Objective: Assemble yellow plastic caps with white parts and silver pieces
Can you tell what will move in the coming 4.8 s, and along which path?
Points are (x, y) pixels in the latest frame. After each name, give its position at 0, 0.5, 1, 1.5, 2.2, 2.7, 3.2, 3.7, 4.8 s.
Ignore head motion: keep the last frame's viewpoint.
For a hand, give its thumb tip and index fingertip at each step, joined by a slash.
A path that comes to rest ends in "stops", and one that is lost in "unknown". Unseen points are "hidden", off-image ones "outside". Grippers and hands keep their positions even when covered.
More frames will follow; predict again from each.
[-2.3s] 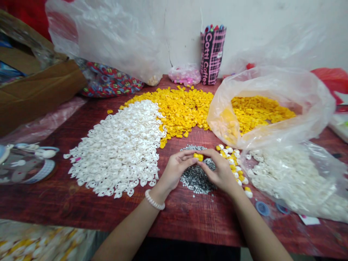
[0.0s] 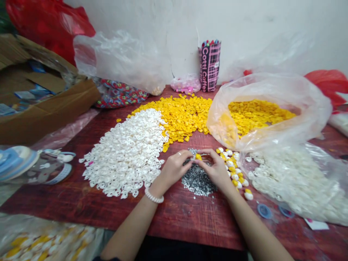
yellow plastic cap: (198, 157) (200, 158) (200, 165) (199, 158) (188, 151) (190, 155) (196, 161) hidden hidden
flat white plastic part: (194, 157) (195, 158) (197, 165) (198, 162) (188, 154) hidden hidden hidden hidden
white plastic dome: hidden hidden hidden hidden (186, 173) (201, 160) (200, 163) hidden hidden
left hand: (193, 162)/(195, 158) (193, 159)/(193, 155) (197, 166)/(195, 165) (196, 158)/(201, 157) (186, 151)/(189, 152) (192, 159)/(186, 155) (201, 165)/(195, 162) (183, 147)/(183, 146) (186, 150)/(187, 153)
right hand: (196, 161)/(198, 155) (196, 163)/(199, 154) (194, 172)/(202, 165) (251, 157)/(248, 154) (187, 174)/(185, 168) (200, 164)/(200, 156) (203, 168)/(198, 159) (233, 163)/(233, 157) (197, 168)/(197, 168)

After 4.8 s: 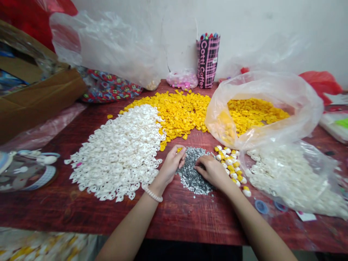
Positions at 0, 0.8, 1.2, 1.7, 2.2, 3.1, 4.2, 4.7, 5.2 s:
yellow plastic cap shell: (179, 150) (200, 165) (197, 165) (198, 166) (197, 166) (193, 155) (191, 158) (182, 153) (183, 154)
yellow plastic cap half: hidden hidden hidden hidden hidden hidden (246, 126) (180, 172) (177, 177)
left hand: (186, 149)/(186, 152) (199, 162)/(203, 161) (196, 159)/(198, 161) (197, 161)/(198, 163) (197, 161)/(197, 164) (190, 153)/(191, 154) (187, 157)/(188, 157) (178, 151)/(181, 153) (179, 153)/(181, 153)
right hand: (196, 167)/(196, 167) (202, 160)/(200, 159) (201, 160)/(199, 159) (202, 162)/(198, 160) (203, 164)/(197, 161) (239, 130)/(237, 129) (246, 126)/(245, 125) (186, 177)/(182, 173) (181, 182)/(176, 176)

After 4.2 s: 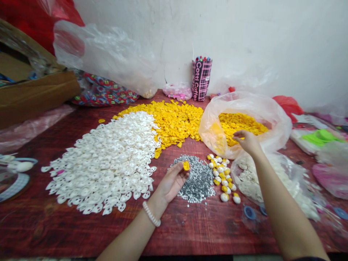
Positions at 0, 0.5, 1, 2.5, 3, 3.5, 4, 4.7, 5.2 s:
yellow plastic cap shell: (186, 166) (178, 161) (180, 162) (187, 168) (195, 171) (195, 178) (198, 183) (205, 166) (202, 169)
yellow plastic cap half: (235, 137) (177, 179) (173, 185) (188, 170) (195, 169) (197, 177) (199, 182) (205, 166) (203, 167)
left hand: (183, 165)/(184, 165) (175, 159)/(177, 160) (176, 161)/(178, 161) (189, 169)/(188, 171) (194, 173)/(192, 166) (195, 181)/(196, 180) (197, 187)/(198, 186) (167, 167)/(165, 166) (167, 163)/(167, 161)
right hand: (234, 137)/(233, 136) (182, 184)/(179, 180) (177, 190)/(172, 184) (190, 177)/(185, 171) (198, 176)/(192, 165) (196, 182)/(194, 177) (201, 187)/(197, 187) (204, 170)/(204, 164) (201, 175)/(202, 165)

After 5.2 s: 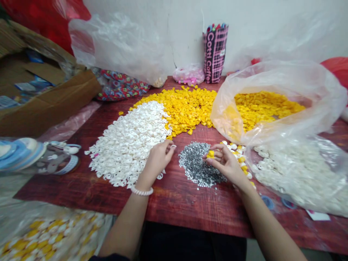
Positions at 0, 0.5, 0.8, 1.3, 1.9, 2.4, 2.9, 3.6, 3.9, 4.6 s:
yellow plastic cap shell: (210, 154) (208, 155) (208, 159) (207, 161) (207, 161) (209, 161) (201, 154) (189, 147) (180, 143) (198, 159)
yellow plastic cap half: (211, 153) (209, 154) (209, 158) (208, 159) (207, 160) (209, 160) (201, 154) (189, 147) (180, 143) (198, 159)
flat white plastic part: (173, 147) (203, 154) (203, 156) (204, 158) (204, 159) (205, 160) (199, 158) (190, 150) (180, 146) hidden
white plastic dome: hidden hidden hidden hidden hidden hidden hidden (212, 164) (209, 162) (204, 159)
left hand: (175, 148)/(176, 146) (202, 153)/(206, 154) (205, 156)/(204, 159) (203, 157)/(202, 159) (201, 158)/(201, 159) (205, 161)/(205, 160) (198, 155)/(203, 151) (188, 148)/(190, 149) (177, 143)/(184, 145) (201, 165)/(196, 156)
right hand: (208, 160)/(210, 151) (205, 160)/(211, 156) (205, 165)/(211, 159) (204, 169)/(209, 161) (203, 168)/(208, 162) (205, 167)/(212, 161) (244, 148)/(241, 142) (214, 167)/(209, 160) (183, 176)/(175, 167) (204, 160)/(202, 156)

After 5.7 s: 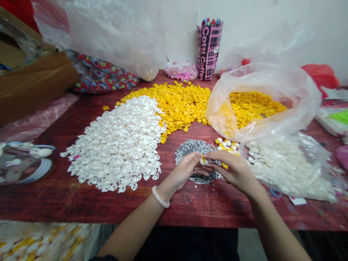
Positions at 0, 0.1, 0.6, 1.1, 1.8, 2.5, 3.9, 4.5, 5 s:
yellow plastic cap shell: hidden hidden hidden hidden hidden (186, 152) (191, 146) (195, 149) (197, 151)
left hand: (203, 154)/(208, 160) (204, 155)/(208, 162) (203, 156)/(208, 163) (202, 154)/(202, 161) (175, 139)/(185, 145) (181, 141)/(184, 140) (191, 145)/(193, 148) (194, 148)/(197, 144) (199, 151)/(199, 149)
right hand: (213, 165)/(204, 158) (213, 166)/(204, 159) (210, 173)/(205, 162) (205, 167)/(202, 156) (222, 140)/(223, 131) (194, 139)/(188, 138) (198, 155)/(198, 157) (206, 145)/(204, 146) (205, 146)/(204, 148)

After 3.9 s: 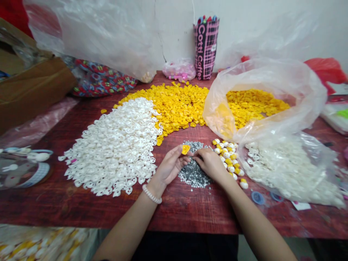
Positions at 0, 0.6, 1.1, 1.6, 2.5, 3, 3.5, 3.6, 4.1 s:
yellow plastic cap shell: (185, 149) (189, 152) (192, 154) (192, 157) (184, 152) (182, 150) (185, 153) (184, 152) (187, 154)
yellow plastic cap half: hidden hidden hidden hidden (238, 124) (225, 128) (193, 146) (188, 150) (189, 153)
left hand: (184, 148)/(187, 151) (188, 151)/(192, 146) (193, 155)/(194, 151) (195, 157)/(194, 157) (182, 151)/(187, 152) (182, 151)/(184, 150) (186, 154)/(186, 149) (189, 155)/(187, 150) (192, 158)/(189, 154)
right hand: (194, 158)/(194, 159) (201, 148)/(199, 148) (200, 149)/(199, 150) (195, 153)/(193, 153) (237, 127)/(235, 126) (227, 133)/(226, 128) (197, 154)/(193, 143) (194, 156)/(188, 148) (196, 160)/(190, 154)

